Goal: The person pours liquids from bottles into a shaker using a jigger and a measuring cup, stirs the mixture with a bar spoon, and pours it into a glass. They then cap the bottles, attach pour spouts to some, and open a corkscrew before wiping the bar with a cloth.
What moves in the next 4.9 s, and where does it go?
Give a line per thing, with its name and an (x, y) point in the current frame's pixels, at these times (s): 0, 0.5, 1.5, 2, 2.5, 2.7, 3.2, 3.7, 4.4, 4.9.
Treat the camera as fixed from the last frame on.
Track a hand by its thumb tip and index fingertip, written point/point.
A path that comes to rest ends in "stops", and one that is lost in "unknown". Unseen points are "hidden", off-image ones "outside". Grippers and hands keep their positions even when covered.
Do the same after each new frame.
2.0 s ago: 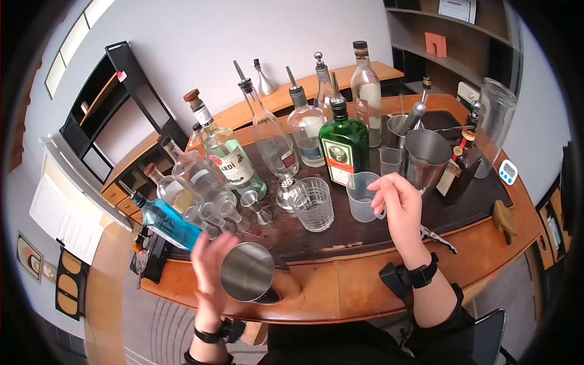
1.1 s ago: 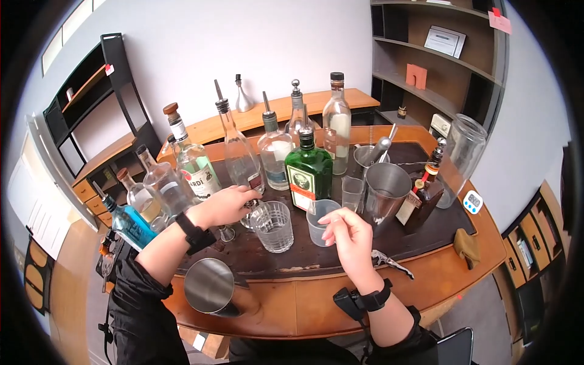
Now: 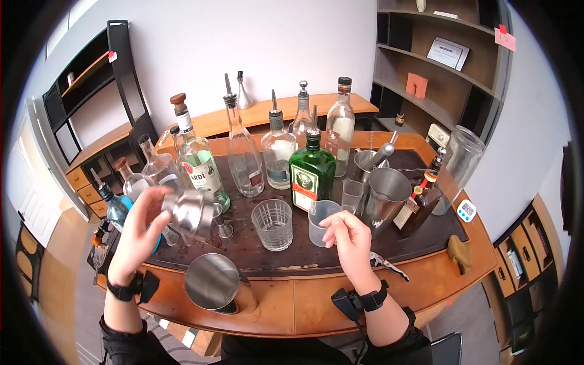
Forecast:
steel shaker strainer lid: (189, 213) (175, 271) (184, 278) (184, 278) (184, 278) (184, 278) (184, 278) (178, 273) stops
left hand: (168, 216)/(169, 191) (169, 273)/(162, 257) (178, 295)/(159, 268) (153, 296)/(148, 280) (180, 294)/(166, 275) (181, 293)/(168, 274) (179, 291)/(170, 273) stops
right hand: (334, 219)/(322, 224) (333, 217)/(322, 225) (329, 221)/(317, 229) (324, 223)/(314, 232) (322, 227)/(311, 233) (323, 226)/(312, 233) (324, 225)/(313, 233) (321, 229)/(312, 235) (318, 231)/(311, 236) (316, 234)/(310, 239)

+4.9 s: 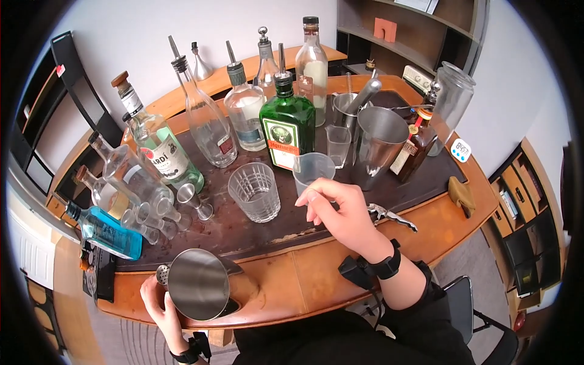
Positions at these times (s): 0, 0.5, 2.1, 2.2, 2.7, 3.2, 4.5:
steel shaker strainer lid: (163, 275) (163, 275) (156, 285) (159, 285) (176, 280) (179, 285) (198, 300)
left hand: (169, 295)/(160, 278) (169, 290)/(158, 275) (143, 315)/(127, 258) (145, 314)/(129, 258) (161, 302)/(146, 248) (169, 306)/(154, 256) (215, 321)/(180, 275)
right hand: (308, 197)/(301, 203) (307, 200)/(302, 205) (307, 206)/(302, 213) (307, 206)/(301, 213) (307, 209)/(301, 214) (309, 208)/(302, 217) (296, 222)/(288, 223)

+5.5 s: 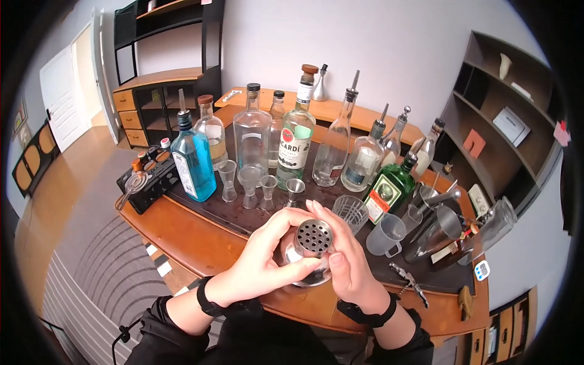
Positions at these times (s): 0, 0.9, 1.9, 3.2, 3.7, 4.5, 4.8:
steel shaker strainer lid: (309, 246) (309, 245) (367, 228) (372, 220) (353, 244) (462, 315) (484, 296)
steel cocktail shaker tin: (307, 274) (292, 262) (309, 266) (316, 266) (291, 284) (389, 317) (414, 307)
left hand: (312, 268)/(311, 224) (293, 279)/(285, 232) (312, 294)/(289, 242) (325, 304)/(296, 244) (307, 314)/(282, 247) (302, 327)/(300, 277) (266, 298)/(261, 266)
right hand: (331, 257)/(317, 209) (295, 270)/(295, 220) (361, 255)/(363, 208) (351, 276)/(374, 199) (330, 296)/(369, 212) (425, 344)/(477, 281) (447, 330)/(479, 277)

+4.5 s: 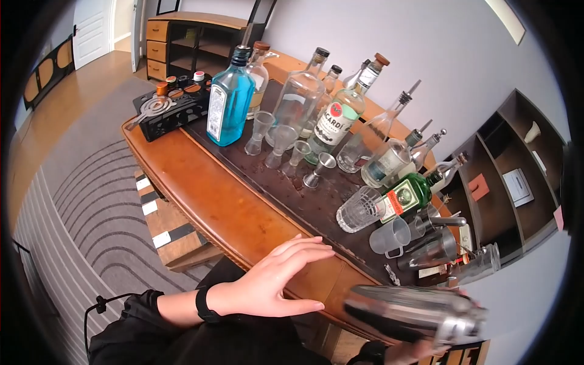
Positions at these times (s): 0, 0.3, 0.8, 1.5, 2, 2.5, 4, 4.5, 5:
steel shaker strainer lid: (461, 322) (476, 313) (471, 299) (448, 288) (437, 285) (461, 287) (471, 285) (473, 297) (478, 284)
steel cocktail shaker tin: (397, 312) (413, 309) (407, 308) (409, 296) (395, 293) (413, 286) (417, 289) (421, 300) (420, 291)
left hand: (317, 306)/(331, 252) (288, 268)/(292, 231) (287, 263)/(292, 236) (294, 257)/(299, 236) (297, 259)/(302, 238) (286, 260)/(291, 241) (274, 256)/(281, 239) (277, 254)/(286, 237) (279, 247)/(288, 228)
right hand: (434, 340)/(473, 299) (446, 334)/(471, 298) (448, 318)/(466, 293) (425, 305)/(460, 276) (412, 302)/(449, 270) (432, 297)/(473, 274) (453, 300)/(478, 279) (451, 315)/(475, 286) (454, 308)/(473, 276)

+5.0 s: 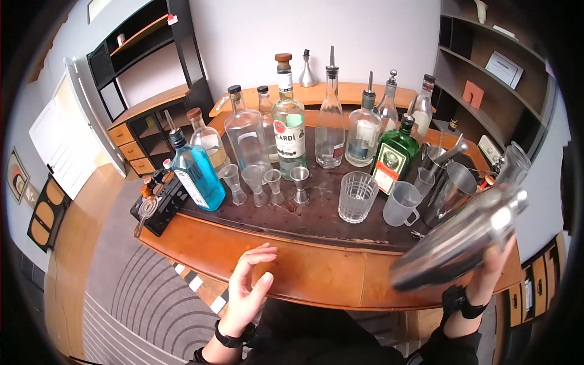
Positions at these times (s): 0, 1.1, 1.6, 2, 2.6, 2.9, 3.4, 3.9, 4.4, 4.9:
steel shaker strainer lid: (503, 210) (326, 212) (334, 217) (328, 230) (321, 241) (324, 224) (325, 232) (323, 228) (306, 242) (318, 229)
steel cocktail shaker tin: (441, 251) (320, 257) (335, 248) (355, 255) hidden hidden hidden (306, 267) (293, 282) (293, 272)
left hand: (273, 276)/(274, 258) (342, 279)/(305, 221) (342, 274)/(326, 240) unknown
right hand: (484, 253)/(496, 202) (329, 259)/(347, 175) (355, 252)/(363, 179) (345, 257)/(359, 207) (338, 266)/(347, 215) (334, 254)/(349, 201) (336, 254)/(346, 202) (339, 262)/(347, 194) (327, 271)/(342, 212) (338, 259)/(342, 196)

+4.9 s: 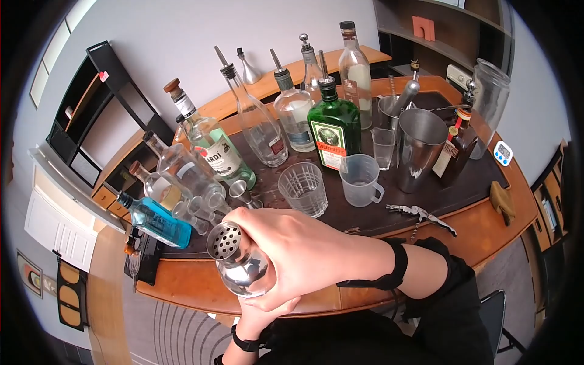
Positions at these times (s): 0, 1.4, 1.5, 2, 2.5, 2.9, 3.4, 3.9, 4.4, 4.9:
steel shaker strainer lid: (237, 258) (288, 254) (306, 259) (318, 248) (323, 243) stops
steel cocktail shaker tin: (255, 293) (235, 307) (233, 305) (215, 285) (205, 275) (209, 271) (211, 276) (215, 275) stops
twisted metal bar spoon: (441, 109) (441, 109) (441, 109) (441, 109) (441, 109) (441, 109) (434, 112) (425, 100) (412, 59) (326, 81)
left hand: (298, 297)/(279, 269) (258, 304)/(228, 278) (255, 304)/(225, 278) (250, 311)/(218, 288) (243, 298)/(207, 275) (242, 296)/(201, 271) (241, 299)/(202, 275) (243, 301)/(200, 270) (242, 301)/(200, 270) (241, 300)/(196, 266)
right hand: (257, 289)/(232, 225) (291, 290)/(289, 242) (308, 291)/(298, 244) (322, 273)/(309, 230) (361, 228)/(355, 187) (459, 128)/(453, 120) (443, 115)/(443, 122) (439, 97)/(437, 94) (443, 29)/(438, 35) unknown

